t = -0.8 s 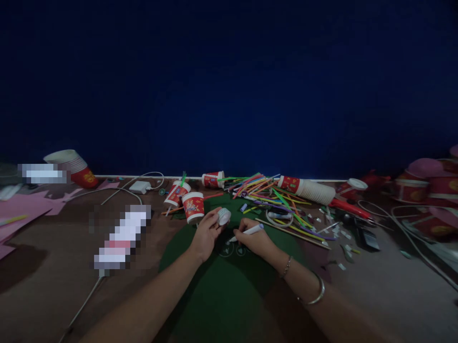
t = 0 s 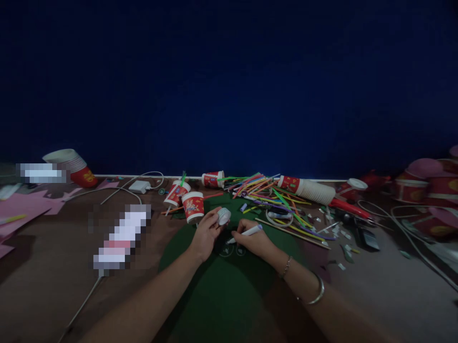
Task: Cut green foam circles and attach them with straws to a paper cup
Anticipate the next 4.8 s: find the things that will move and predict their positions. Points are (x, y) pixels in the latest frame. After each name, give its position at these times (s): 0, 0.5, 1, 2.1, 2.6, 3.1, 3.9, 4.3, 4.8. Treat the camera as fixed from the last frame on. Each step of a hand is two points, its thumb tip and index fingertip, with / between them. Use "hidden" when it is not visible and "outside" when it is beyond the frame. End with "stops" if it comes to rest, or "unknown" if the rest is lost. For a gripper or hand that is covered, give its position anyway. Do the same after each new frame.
right hand: (233, 233)/(238, 236) (233, 232)/(238, 235) (235, 231)/(240, 234) (231, 230)/(238, 232) (233, 230)/(239, 232) (234, 229)/(240, 232) (231, 231)/(238, 233) (236, 223)/(242, 230) (235, 226)/(241, 229)

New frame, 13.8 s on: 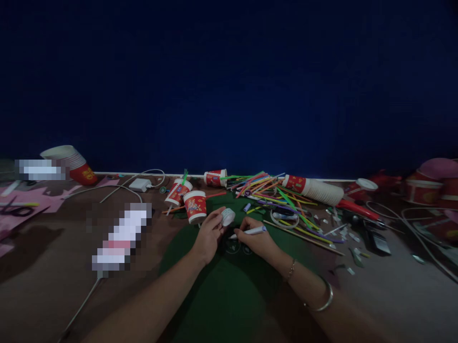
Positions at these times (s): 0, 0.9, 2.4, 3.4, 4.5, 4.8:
white marker pen: (248, 232) (248, 230) (247, 232) (274, 209) (273, 230) (280, 228)
right hand: (236, 231)/(241, 234) (235, 228)/(241, 232) (233, 230)/(239, 233) (266, 197)/(264, 203) (261, 225)/(265, 230) (269, 216)/(273, 231)

